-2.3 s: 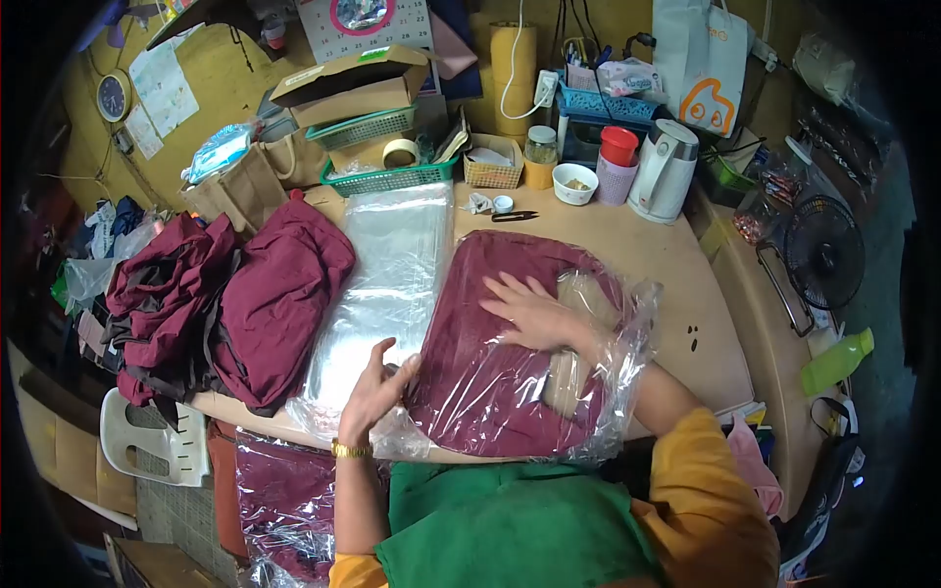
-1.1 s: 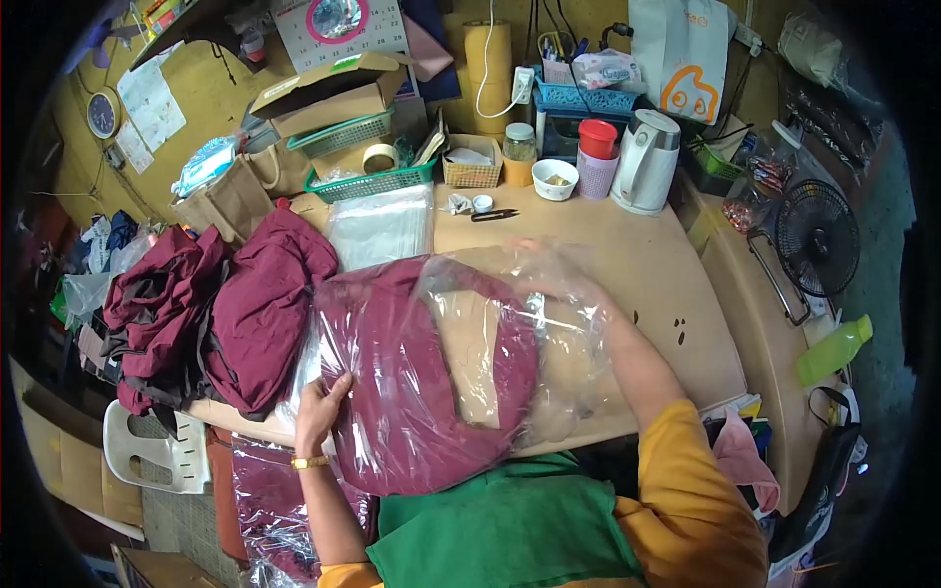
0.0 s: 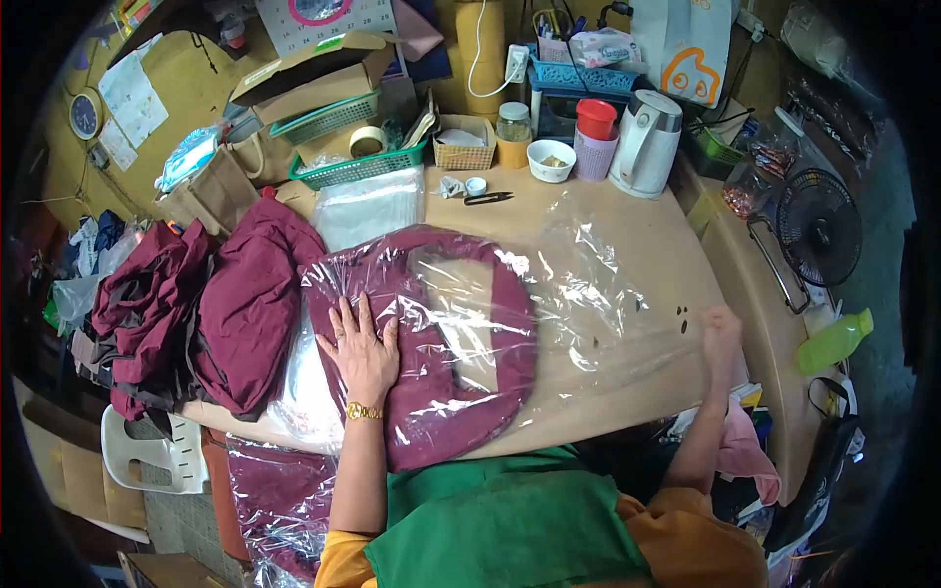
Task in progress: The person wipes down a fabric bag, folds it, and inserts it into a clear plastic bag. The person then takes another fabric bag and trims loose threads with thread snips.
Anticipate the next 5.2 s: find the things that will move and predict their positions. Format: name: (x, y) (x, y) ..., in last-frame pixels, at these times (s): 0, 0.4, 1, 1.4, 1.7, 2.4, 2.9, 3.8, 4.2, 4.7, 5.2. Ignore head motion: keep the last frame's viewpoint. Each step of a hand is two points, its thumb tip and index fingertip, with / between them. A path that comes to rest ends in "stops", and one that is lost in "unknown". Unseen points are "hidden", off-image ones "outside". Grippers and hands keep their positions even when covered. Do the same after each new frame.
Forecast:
maroon fabric bag: (404, 353) (414, 352) (411, 352) (409, 351) (405, 355) (340, 329) (371, 385) (383, 408) (385, 402) (372, 407) (376, 417)
clear plastic bag: (478, 335) (483, 333) (480, 325) (492, 332) (450, 339) (336, 253) (434, 368) (418, 380) (414, 371) (400, 378) (403, 385)
right hand: (699, 311)/(700, 313) (413, 338)/(400, 295) (627, 176)/(631, 187) (653, 240)/(660, 228) (567, 292)/(579, 288) outside (592, 299)/(594, 274) (607, 292)/(616, 281) (589, 252)/(593, 238) (598, 233)/(610, 225) (639, 226)/(641, 229)

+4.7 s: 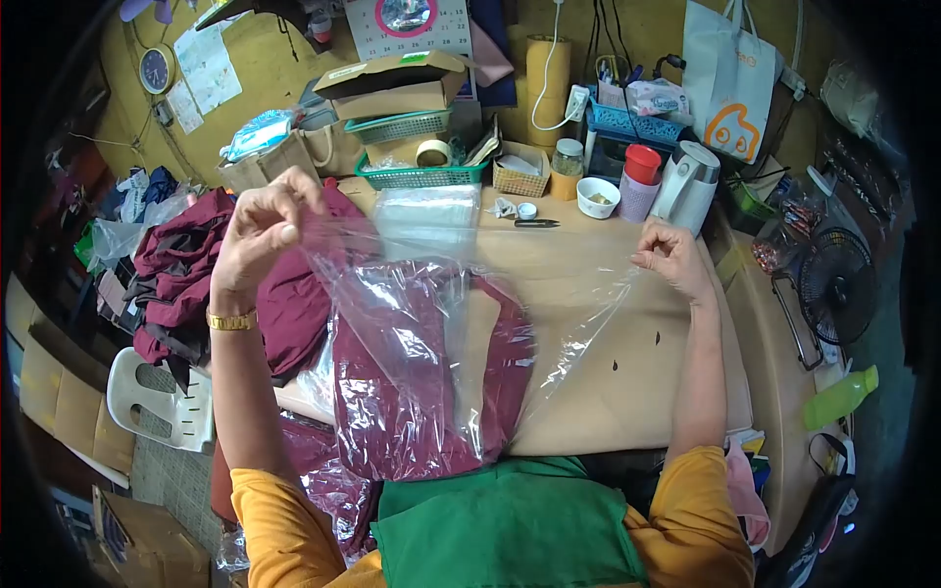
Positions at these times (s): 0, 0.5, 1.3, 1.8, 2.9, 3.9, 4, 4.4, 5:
left hand: (304, 238)/(296, 239) (329, 256)/(299, 266) (510, 335)/(496, 270) (508, 350)/(513, 335) (503, 355)/(499, 350) (518, 361)/(507, 338) (513, 360)/(507, 344) (502, 354)/(498, 348) (509, 366)/(507, 353)
right hand: (630, 262)/(641, 256) (664, 257)/(667, 261) (497, 324)/(496, 320) (506, 318)/(504, 301) (525, 322)/(521, 313) (517, 342)/(512, 340) (517, 346)/(512, 342) (528, 356)/(530, 352) (525, 359)/(520, 349)

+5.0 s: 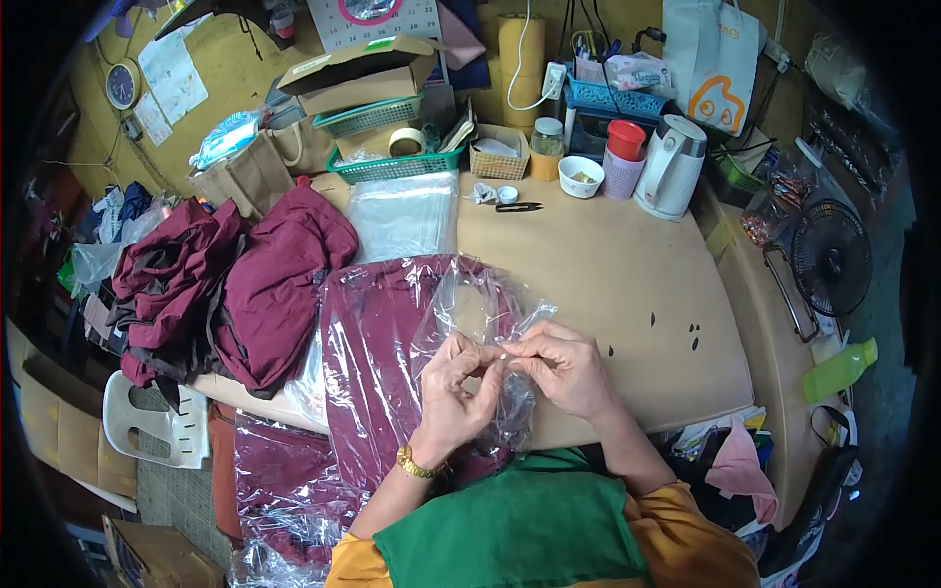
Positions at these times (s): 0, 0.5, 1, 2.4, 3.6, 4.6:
maroon fabric bag: (407, 367) (407, 369) (407, 368) (426, 357) (510, 300) (549, 324)
clear plastic bag: (428, 365) (431, 365) (432, 363) (480, 347) (430, 210) (489, 326)
left hand: (501, 365)/(498, 352) (503, 359)/(497, 339) (506, 364)/(509, 354) (443, 368)/(410, 332) (280, 104)/(311, 70) (293, 347)/(283, 336)
right hand: (517, 357)/(511, 347) (516, 366)/(518, 373) (533, 338)/(533, 342) (686, 262)/(692, 260) (608, 324)/(561, 320) (513, 259)/(528, 228)

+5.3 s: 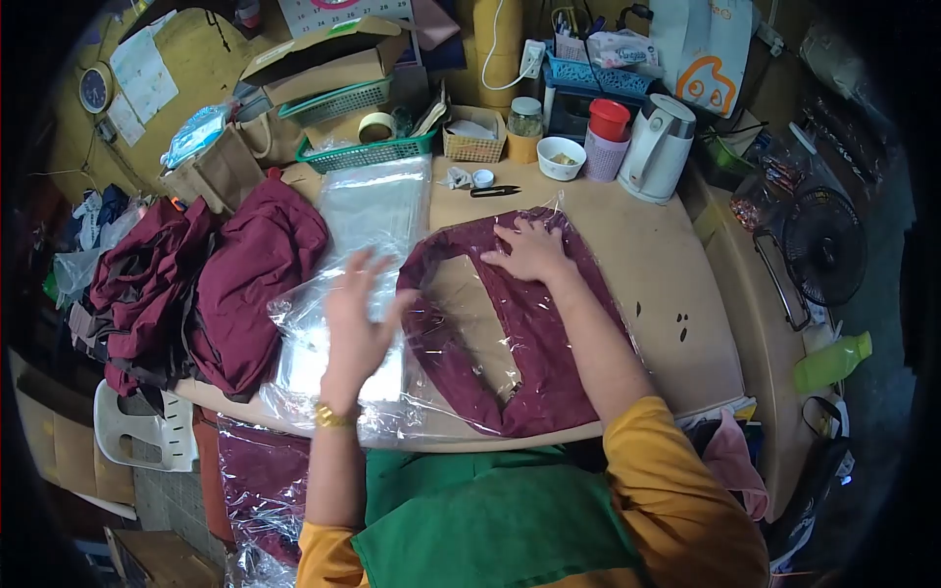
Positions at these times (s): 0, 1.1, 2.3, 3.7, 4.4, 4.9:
maroon fabric bag: (532, 323) (530, 321) (518, 326) (268, 494) (298, 488) (269, 486)
clear plastic bag: (463, 326) (469, 330) (440, 340) (260, 527) (285, 518) (268, 514)
left hand: (407, 300)/(388, 259) (378, 302)/(357, 275) (310, 357)/(285, 350) (240, 497)/(206, 493) (255, 450)/(228, 444) (197, 489)/(191, 484)
right hand: (486, 248)/(498, 218) (538, 378)/(547, 332) (577, 298)/(598, 261) (260, 462)/(239, 453) (359, 508)/(322, 475) (356, 328)/(338, 307)

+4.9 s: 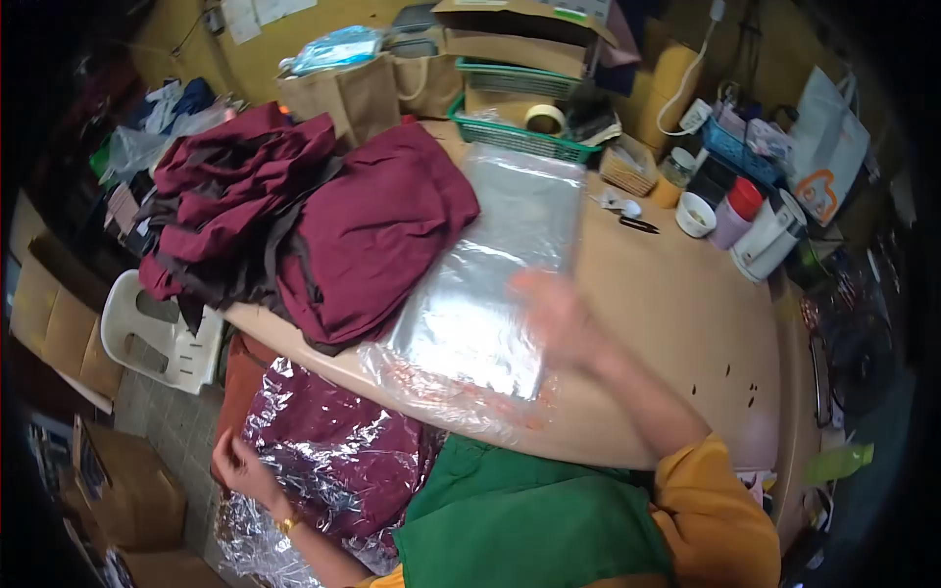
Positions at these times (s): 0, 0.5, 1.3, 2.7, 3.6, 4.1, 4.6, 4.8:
maroon fabric bag with dark lining: (375, 232) (379, 219) (570, 359) (579, 360) (635, 380) (637, 386) stops
black thread snips: (638, 225) (631, 232) (667, 296) (663, 309) (585, 340) (601, 352) (599, 364) (608, 363)
left hand: (234, 438)/(227, 431) (402, 268)/(387, 250) (614, 461)/(622, 422) (425, 309)/(407, 290) (464, 338)/(474, 329) (520, 362)/(523, 367) (556, 369)/(545, 333) (508, 336)/(509, 356)
right hand: (526, 318)/(513, 290) (623, 253)/(635, 231) (675, 310)/(680, 293) (646, 316)/(656, 299) (568, 351)/(582, 350) (583, 358)/(594, 352) (589, 366)/(596, 360) (599, 365)/(604, 358)

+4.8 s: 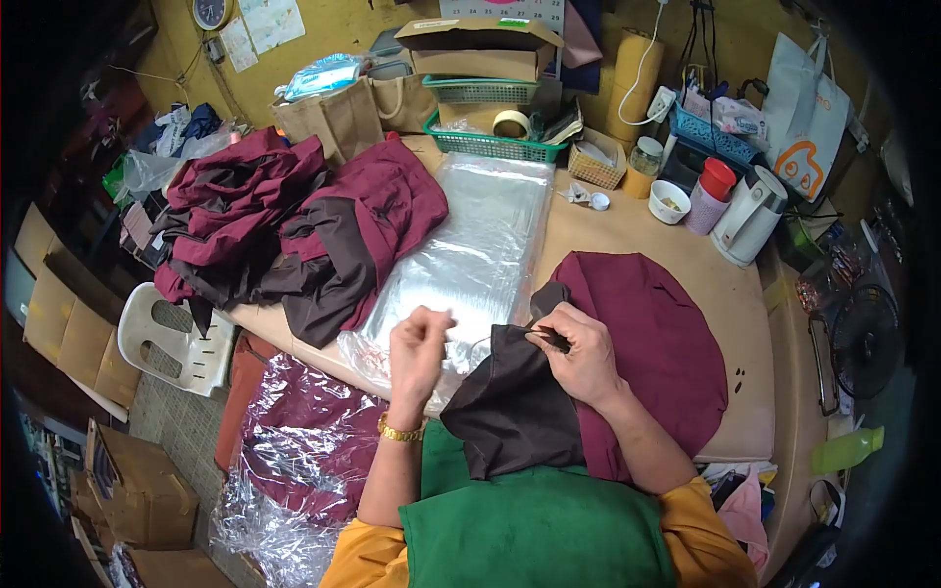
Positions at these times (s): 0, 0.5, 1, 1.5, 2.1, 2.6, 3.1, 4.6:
black thread snips: (551, 338) (533, 353) (504, 346) (514, 319) (547, 317) (543, 315) (503, 327) (577, 263)
left hand: (447, 312)/(450, 331) (481, 338)/(483, 342) (468, 331)/(479, 343) (474, 334)/(481, 345) (488, 331)/(483, 334) (471, 324)/(481, 336) (474, 322)/(483, 331) (385, 333)/(395, 352)
right hand: (534, 337)/(538, 330) (529, 352)/(526, 338) (516, 360)/(515, 337) (506, 327)/(516, 293) (511, 317)/(527, 324) (512, 310)/(520, 312) (510, 339)/(521, 331) (554, 257)/(554, 270)

